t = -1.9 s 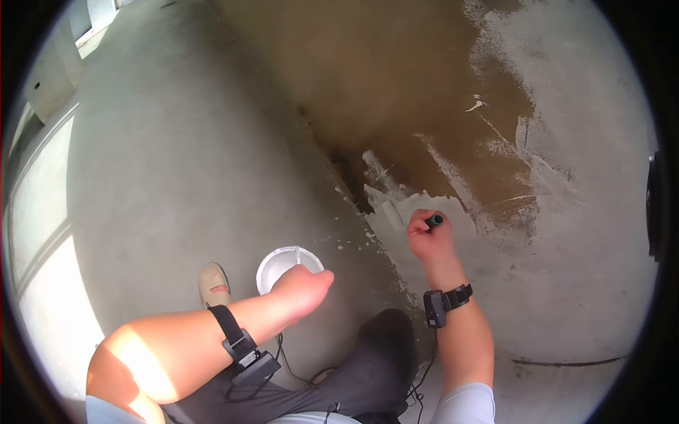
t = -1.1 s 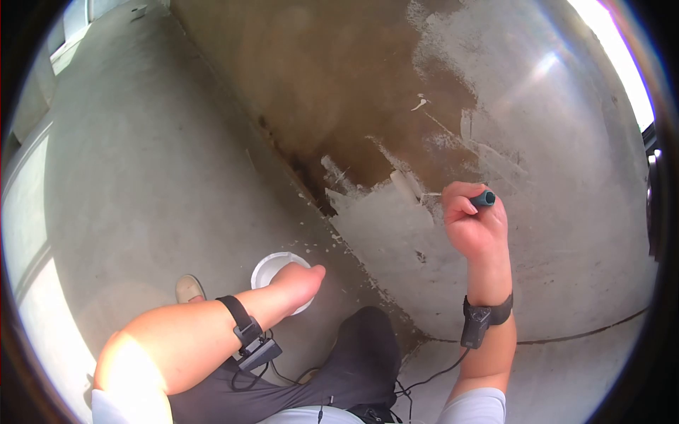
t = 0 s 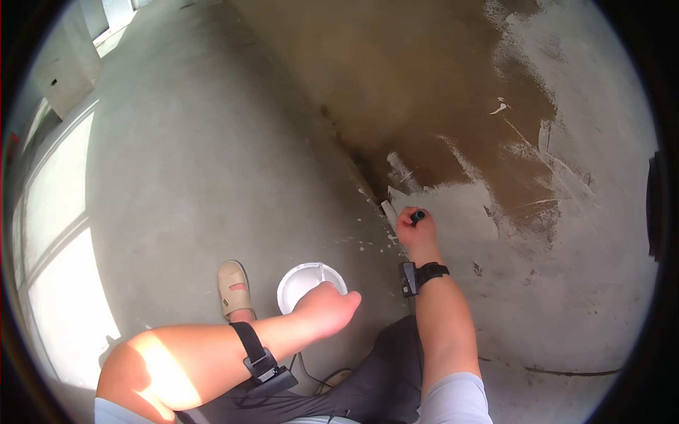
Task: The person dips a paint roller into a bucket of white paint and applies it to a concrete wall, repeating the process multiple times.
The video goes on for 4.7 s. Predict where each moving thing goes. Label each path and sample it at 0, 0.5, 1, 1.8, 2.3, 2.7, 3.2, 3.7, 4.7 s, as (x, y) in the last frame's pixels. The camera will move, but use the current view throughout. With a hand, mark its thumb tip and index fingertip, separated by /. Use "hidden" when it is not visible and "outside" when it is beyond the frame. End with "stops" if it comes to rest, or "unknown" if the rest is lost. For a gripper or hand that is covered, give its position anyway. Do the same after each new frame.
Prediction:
small paint roller with blue handle: (400, 215) (400, 239) (403, 248) (372, 266) (353, 271) (349, 283) stops
small white paint bucket: (311, 294) (325, 281) (333, 242) (332, 242) (342, 248) (342, 250) stops
left hand: (354, 295)/(338, 309) (360, 281)/(345, 286) (364, 245)/(356, 260) (344, 246)/(335, 253) (354, 250)/(345, 256) (358, 253)/(348, 256) (353, 239)/(347, 248) (357, 242)/(353, 252) (363, 240)/(355, 248)
right hand: (418, 208)/(418, 208) (409, 249)/(403, 249) (400, 280)/(396, 278) (364, 295)/(361, 298) (352, 294)/(347, 298) (354, 291)/(349, 294) (353, 283)/(347, 287) (348, 293)/(342, 297) (347, 293)/(341, 297)

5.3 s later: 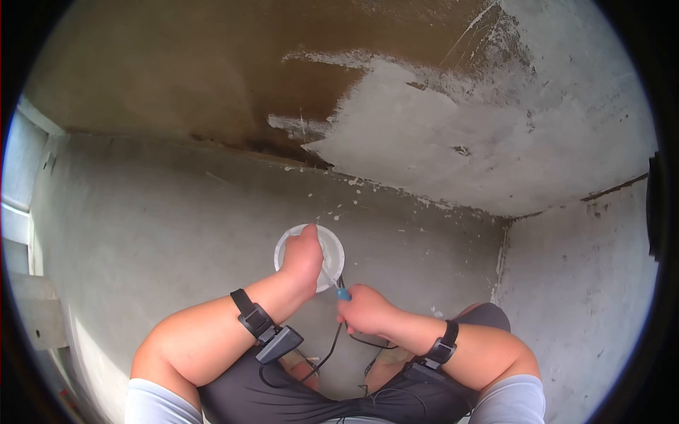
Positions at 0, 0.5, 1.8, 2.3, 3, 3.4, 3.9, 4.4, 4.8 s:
right hand: (344, 306)/(346, 310) (344, 306)/(346, 311) (349, 302)/(354, 303) (351, 295)/(356, 296) (344, 280)/(343, 287) (338, 281)/(336, 287) (342, 290)/(341, 296) (348, 284)/(340, 287) (344, 283)/(344, 289)

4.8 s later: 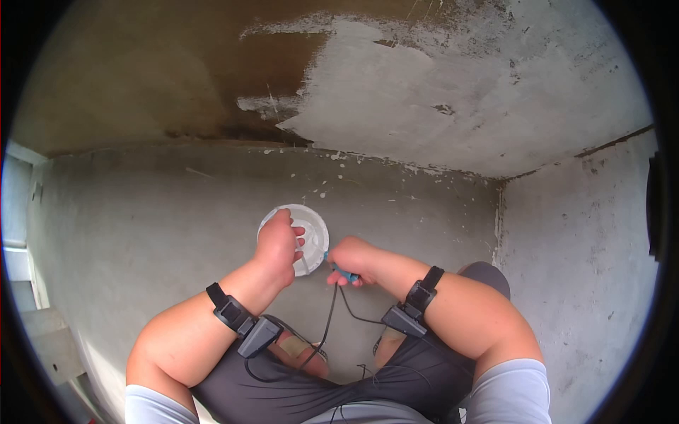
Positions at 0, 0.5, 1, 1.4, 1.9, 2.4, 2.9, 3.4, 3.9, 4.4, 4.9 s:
small paint roller with blue handle: (328, 260) (329, 261) (330, 259) (327, 258) (328, 237) (326, 224) (323, 220) stops
small white paint bucket: (294, 240) (293, 240) (294, 240) (295, 239) (297, 214) (291, 207) stops
left hand: (289, 211)/(297, 221) (291, 211)/(297, 221) (291, 210)/(299, 221) (289, 211)/(296, 220) (280, 197)/(291, 205) (269, 192)/(282, 198) (272, 193)/(283, 198) stops
right hand: (334, 260)/(334, 267) (338, 260)/(331, 265) (338, 271)/(337, 276) (348, 276)/(348, 280) (345, 264)/(350, 263) (346, 253)/(354, 249) (345, 248)/(351, 249) (345, 248)/(352, 246) (342, 248)/(348, 241) (343, 250)/(351, 250) (342, 245)/(349, 244)

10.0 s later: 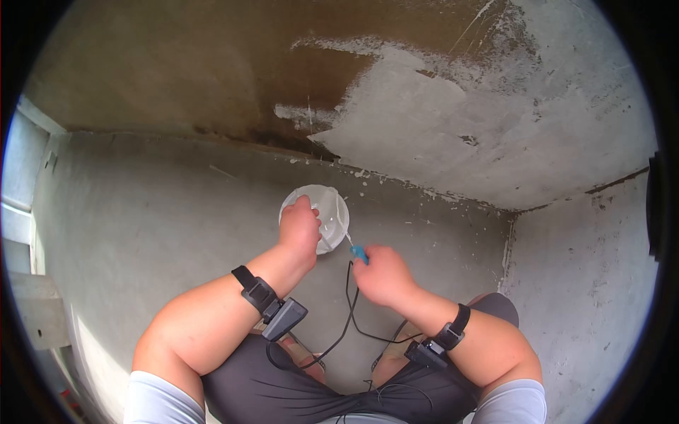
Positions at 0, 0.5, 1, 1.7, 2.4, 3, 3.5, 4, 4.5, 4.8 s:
small paint roller with blue handle: (347, 233) (347, 238) (347, 225) (352, 181) (365, 152) (354, 154) (347, 168) (363, 142) (389, 142) (387, 135)
small white paint bucket: (314, 219) (314, 219) (313, 220) (311, 220) (311, 220) (317, 222) (307, 238) (305, 239) stops
left hand: (307, 199)/(314, 206) (309, 201)/(316, 207) (307, 199)/(315, 208) (300, 195)/(313, 206) (302, 199)/(315, 210) (307, 205)/(317, 216) (306, 208)/(316, 219) (309, 209)/(320, 220) stops
right hand: (362, 260)/(368, 266) (360, 261)/(365, 266) (358, 256)/(363, 261) (363, 230)/(359, 235) (364, 212)/(348, 204) (350, 187)/(340, 194) (355, 185)/(346, 192) (363, 174)/(348, 181) (393, 190)/(372, 191) (388, 183)/(365, 183)

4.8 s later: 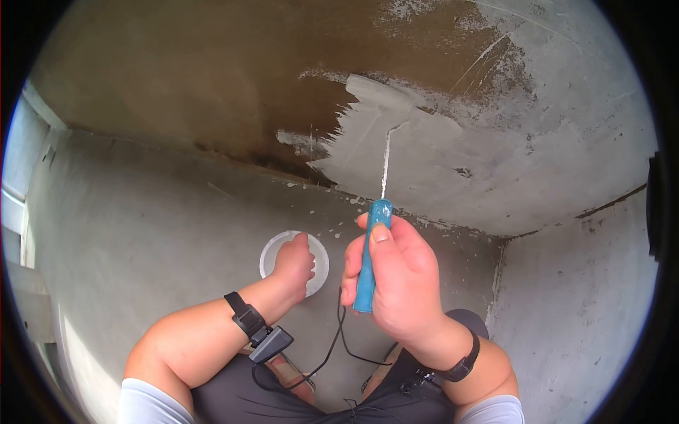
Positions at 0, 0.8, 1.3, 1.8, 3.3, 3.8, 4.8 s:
small paint roller with blue handle: (384, 177) (357, 191) (341, 198) (334, 200) (413, 186) (416, 186) (443, 200)
left hand: (305, 236)/(314, 247) (302, 235)/(313, 247) (302, 236)/(310, 248) (297, 231)/(307, 245) (322, 229)/(324, 244) stops
right hand: (382, 224)/(360, 222) (353, 219)/(342, 225) (351, 211)/(343, 217) (347, 206)/(340, 212) (410, 234)/(385, 228) (409, 238)/(392, 230) (426, 254)/(418, 240)

